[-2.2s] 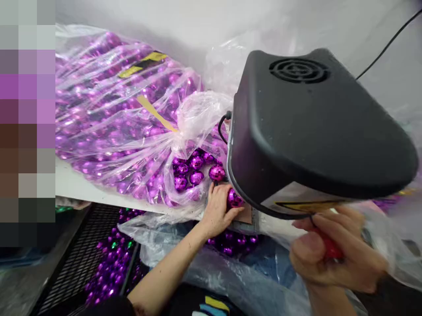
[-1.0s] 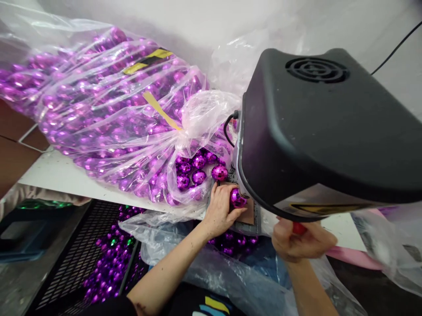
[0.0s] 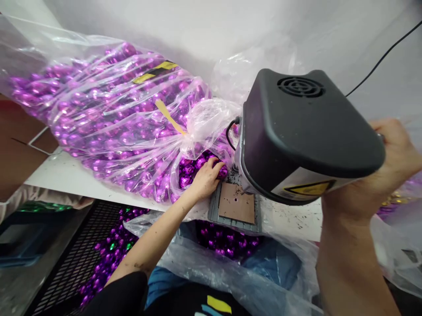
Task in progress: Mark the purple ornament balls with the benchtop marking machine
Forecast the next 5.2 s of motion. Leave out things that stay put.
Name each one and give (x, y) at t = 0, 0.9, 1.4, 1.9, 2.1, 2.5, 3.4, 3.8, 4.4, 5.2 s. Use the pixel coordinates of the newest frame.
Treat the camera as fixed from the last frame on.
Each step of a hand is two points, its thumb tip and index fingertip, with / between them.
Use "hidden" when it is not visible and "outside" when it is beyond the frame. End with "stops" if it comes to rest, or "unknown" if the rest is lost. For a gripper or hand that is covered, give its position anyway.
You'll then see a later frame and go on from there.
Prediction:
red-handled machine lever: (380, 139) (375, 145) (378, 144) (367, 215) (331, 234) (325, 236) (300, 229) hidden hidden (394, 164)
shiny purple ornament ball: (221, 171) (231, 192) (240, 198) (240, 199) (240, 199) (240, 198) (239, 198) (229, 228) hidden hidden
shiny purple ornament ball: (202, 179) (202, 179) (202, 179) (202, 179) (202, 179) (202, 179) (202, 179) (202, 179) (204, 178) (222, 193)
left hand: (220, 174)/(225, 163) (238, 200)/(235, 185) (246, 206)/(242, 190) (245, 205)/(243, 190) (245, 205)/(244, 190) (245, 204)/(244, 190) (246, 205)/(243, 188) (234, 238)/(236, 213) (206, 183)/(206, 173) (227, 195)/(224, 184)
right hand: (354, 123)/(340, 141) (354, 123)/(338, 140) (348, 126)/(335, 139) (327, 195)/(325, 189) (305, 215)/(305, 219) (299, 218)/(299, 220) (285, 213)/(282, 212) unknown

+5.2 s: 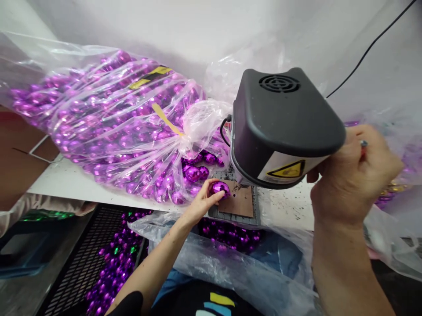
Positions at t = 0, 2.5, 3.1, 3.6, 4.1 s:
red-handled machine lever: (363, 147) (302, 219) (318, 197) (336, 171) (351, 129)
shiny purple ornament ball: (220, 190) (237, 194) (233, 219) hidden hidden
shiny purple ornament ball: (192, 174) (192, 174) (192, 174) (201, 175) (223, 190)
left hand: (224, 191)/(221, 181) (244, 200)/(239, 185) (233, 225)/(237, 204) (206, 177)/(199, 167) (227, 194)/(222, 182)
right hand: (338, 129)/(316, 145) (274, 206)/(278, 202) unknown

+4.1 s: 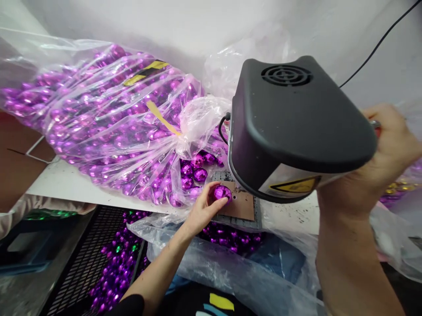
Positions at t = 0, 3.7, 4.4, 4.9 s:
shiny purple ornament ball: (200, 176) (221, 189) (233, 191) (239, 195)
left hand: (227, 197)/(222, 184) (221, 190)/(224, 182) (237, 199)/(233, 183) (245, 201)/(242, 190)

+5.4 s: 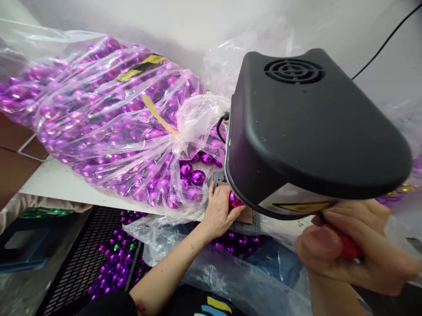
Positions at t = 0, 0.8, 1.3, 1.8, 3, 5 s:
red-handled machine lever: (344, 243) (314, 243) hidden hidden (391, 141) hidden
shiny purple ornament ball: (197, 177) (197, 177) (197, 177) (199, 177) (229, 197) (236, 199)
left hand: (244, 205)/(241, 194) (243, 206)/(241, 191) (239, 213)/(235, 193) (203, 187)/(209, 176) (236, 203)/(232, 189) (243, 206)/(242, 190)
right hand: (301, 218)/(311, 225) (290, 223)/(287, 222) unknown

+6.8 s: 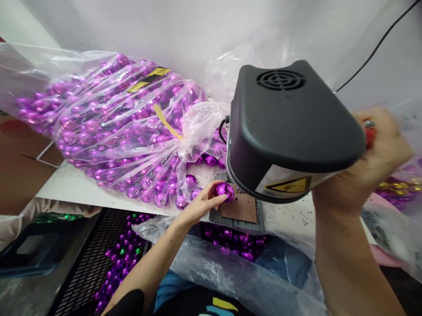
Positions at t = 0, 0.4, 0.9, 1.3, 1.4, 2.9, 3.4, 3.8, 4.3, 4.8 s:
red-handled machine lever: (369, 134) (368, 134) (375, 141) (338, 214) (328, 233) hidden hidden hidden (369, 130) (370, 138)
shiny purple ornament ball: (224, 191) (234, 196) (240, 197) (239, 198) (239, 198) (241, 219) hidden hidden hidden hidden
shiny purple ornament ball: (196, 194) (196, 194) (196, 194) (196, 194) (196, 194) (196, 194) (196, 194) (203, 188) (197, 186) (220, 209)
left hand: (228, 196)/(227, 184) (240, 202)/(237, 190) (246, 205)/(243, 193) (246, 205)/(244, 190) (246, 205)/(244, 189) (245, 229)/(246, 207) (194, 193)/(205, 185) (200, 195)/(208, 181) (201, 195)/(196, 174) (216, 211)/(222, 196)
right hand: (340, 115)/(326, 134) (348, 113)/(325, 136) (348, 127)/(328, 137) unknown

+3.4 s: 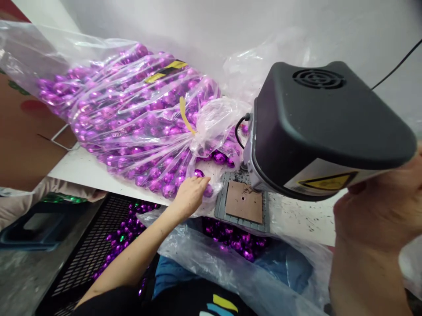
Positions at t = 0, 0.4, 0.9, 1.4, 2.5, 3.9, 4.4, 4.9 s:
shiny purple ornament ball: (207, 190) (210, 183) (209, 180) (230, 204) (248, 195) stops
left hand: (202, 187)/(213, 180) (207, 190)/(215, 177) (211, 188)/(206, 168) (226, 206)/(231, 192) (253, 202)/(249, 191) (255, 204)/(253, 189) (253, 204)/(252, 188) (254, 203)/(249, 187)
right hand: (392, 148)/(357, 151) (409, 137)/(356, 145) (398, 120)/(354, 141) (410, 118)/(353, 139) (408, 116)/(357, 141) unknown

